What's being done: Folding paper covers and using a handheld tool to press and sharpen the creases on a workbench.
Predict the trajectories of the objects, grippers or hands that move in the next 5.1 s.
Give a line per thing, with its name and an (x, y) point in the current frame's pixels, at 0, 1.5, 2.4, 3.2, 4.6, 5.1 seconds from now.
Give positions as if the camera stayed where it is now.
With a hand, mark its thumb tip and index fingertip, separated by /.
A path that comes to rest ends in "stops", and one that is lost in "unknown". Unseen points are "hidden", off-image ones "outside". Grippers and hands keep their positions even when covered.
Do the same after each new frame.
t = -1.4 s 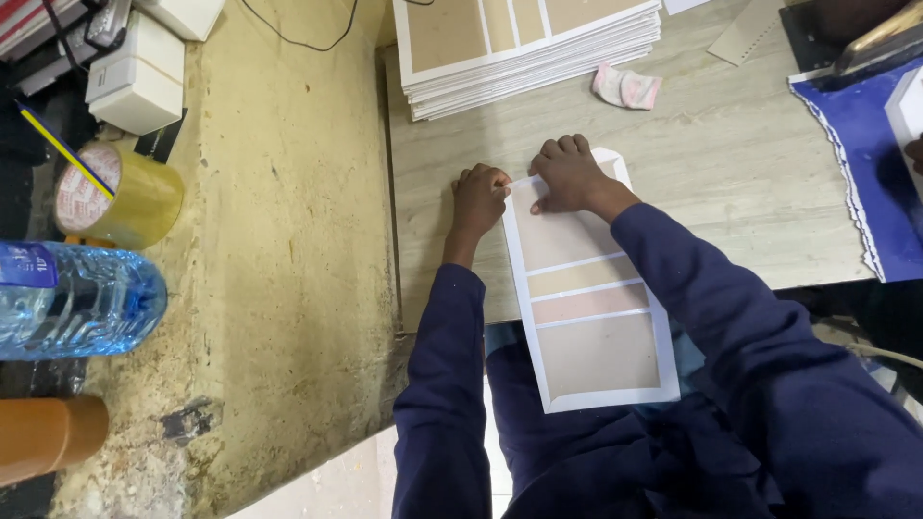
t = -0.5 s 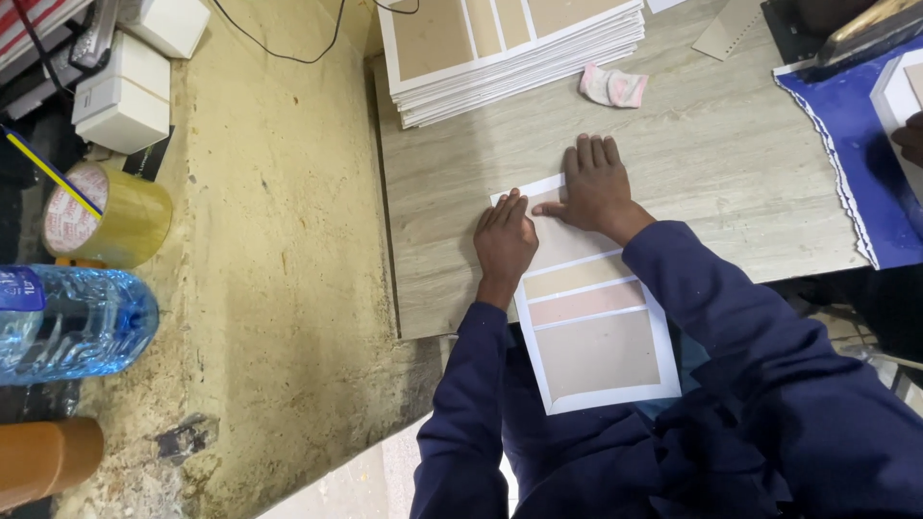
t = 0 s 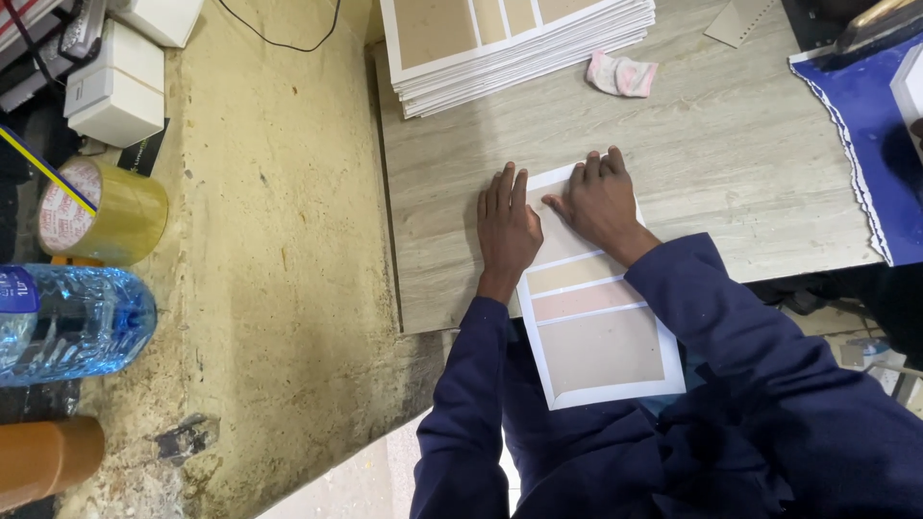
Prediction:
white paper-wrapped cardboard book cover: (587, 283) (588, 283) (600, 294) (585, 179) (567, 188) (566, 184)
small pink and white rubbing pad: (622, 76) (508, 181) (675, 133) (781, 93) (495, 184) (530, 205)
left hand: (527, 209)/(525, 173) (520, 214)/(525, 218) (567, 286)/(569, 291) (610, 258)/(594, 191) (483, 187)/(498, 164) (458, 196)/(490, 211)
right hand: (542, 196)/(579, 168) (527, 187)/(526, 187) (687, 145)/(688, 145) (765, 112)/(767, 122) (507, 192)/(501, 204) (543, 216)/(542, 219)

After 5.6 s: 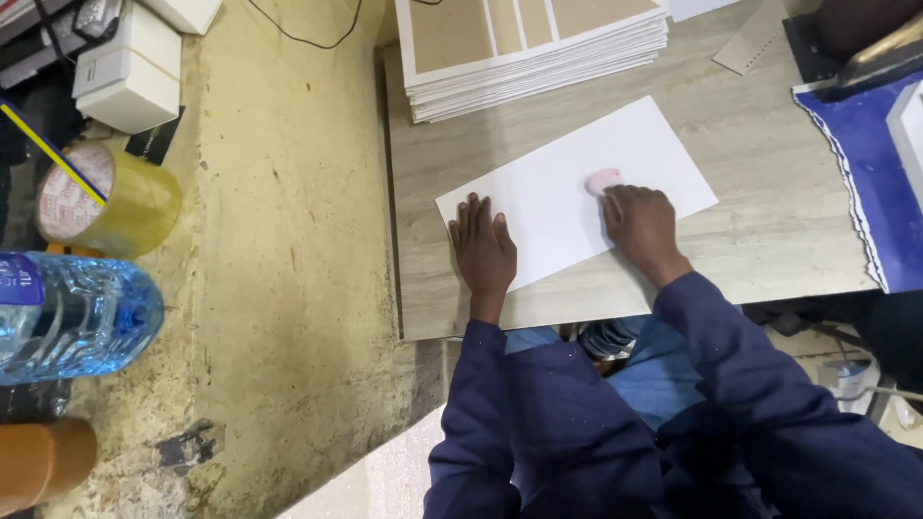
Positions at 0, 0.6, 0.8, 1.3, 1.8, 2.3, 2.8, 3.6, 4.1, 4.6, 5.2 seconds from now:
small pink and white rubbing pad: (603, 182) (577, 236) (560, 189) (560, 190) (531, 197) (544, 219) (540, 210) (589, 170) (597, 157) (675, 108) (663, 114)
right hand: (607, 201)/(605, 196) (591, 259)/(575, 247) (574, 212)/(560, 207) (569, 214)/(561, 209) (548, 222)/(540, 218) (553, 247)/(546, 240) (550, 239)/(543, 228) (595, 201)/(590, 185) (611, 188)/(597, 170) (663, 140)/(666, 117) (653, 140)/(653, 131)

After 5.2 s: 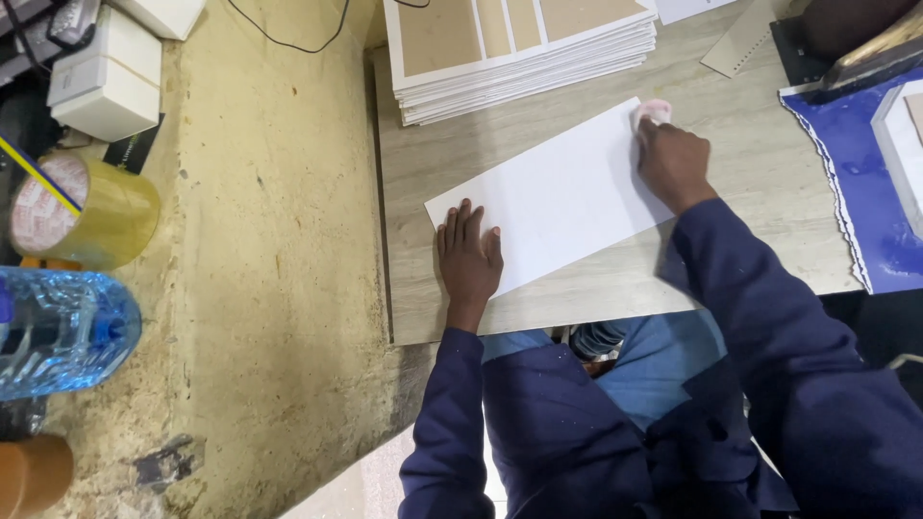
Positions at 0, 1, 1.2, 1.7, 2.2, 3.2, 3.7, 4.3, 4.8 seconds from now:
white paper-wrapped cardboard book cover: (565, 199) (560, 204) (565, 202) (568, 200) (562, 198) (592, 174) (570, 222) stops
small pink and white rubbing pad: (653, 112) (526, 139) (649, 121) (523, 240) (518, 246) (591, 160) (612, 148) (557, 267) (532, 178)
left hand: (497, 230)/(481, 210) (476, 235)/(480, 220) (481, 237)/(485, 222) (464, 230)/(457, 209) (461, 229)/(454, 208) (471, 234)/(441, 213) (466, 235)/(460, 212) (476, 229)/(456, 209) (484, 231)/(456, 210)
right hand: (643, 139)/(643, 130) (532, 150)/(531, 146) (640, 141)/(652, 132) (522, 260)/(528, 260) (525, 273)/(519, 265) (594, 175)/(601, 170) (611, 156)/(614, 156) (557, 286)/(556, 276) (538, 188)/(535, 193)

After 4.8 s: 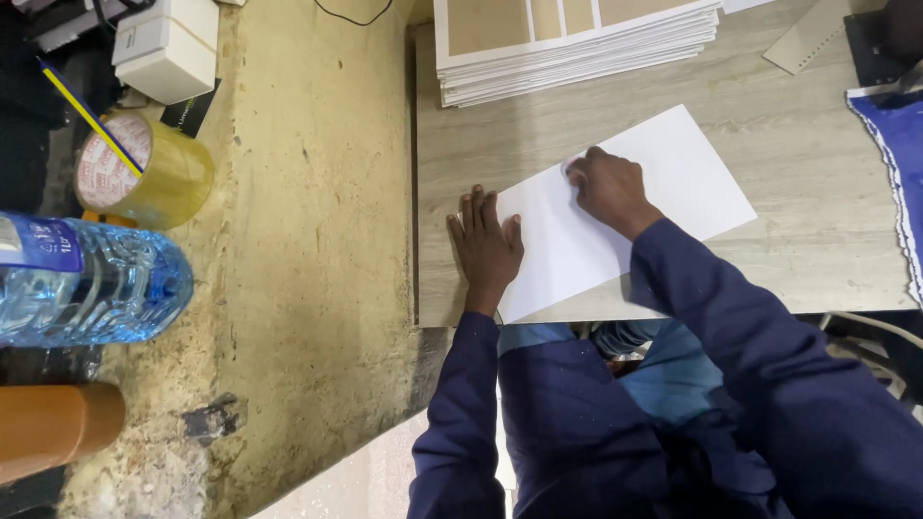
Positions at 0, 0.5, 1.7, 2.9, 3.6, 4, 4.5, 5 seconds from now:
small pink and white rubbing pad: (573, 169) (603, 267) (581, 253) (536, 193) (727, 162) (512, 284) (658, 196) hidden
right hand: (578, 179)/(575, 184) (617, 290)/(601, 283) (605, 286)/(583, 268) (542, 211)/(530, 205) (722, 181)/(725, 183) (523, 301)/(518, 300) (650, 216)/(658, 210) (614, 204)/(613, 198)

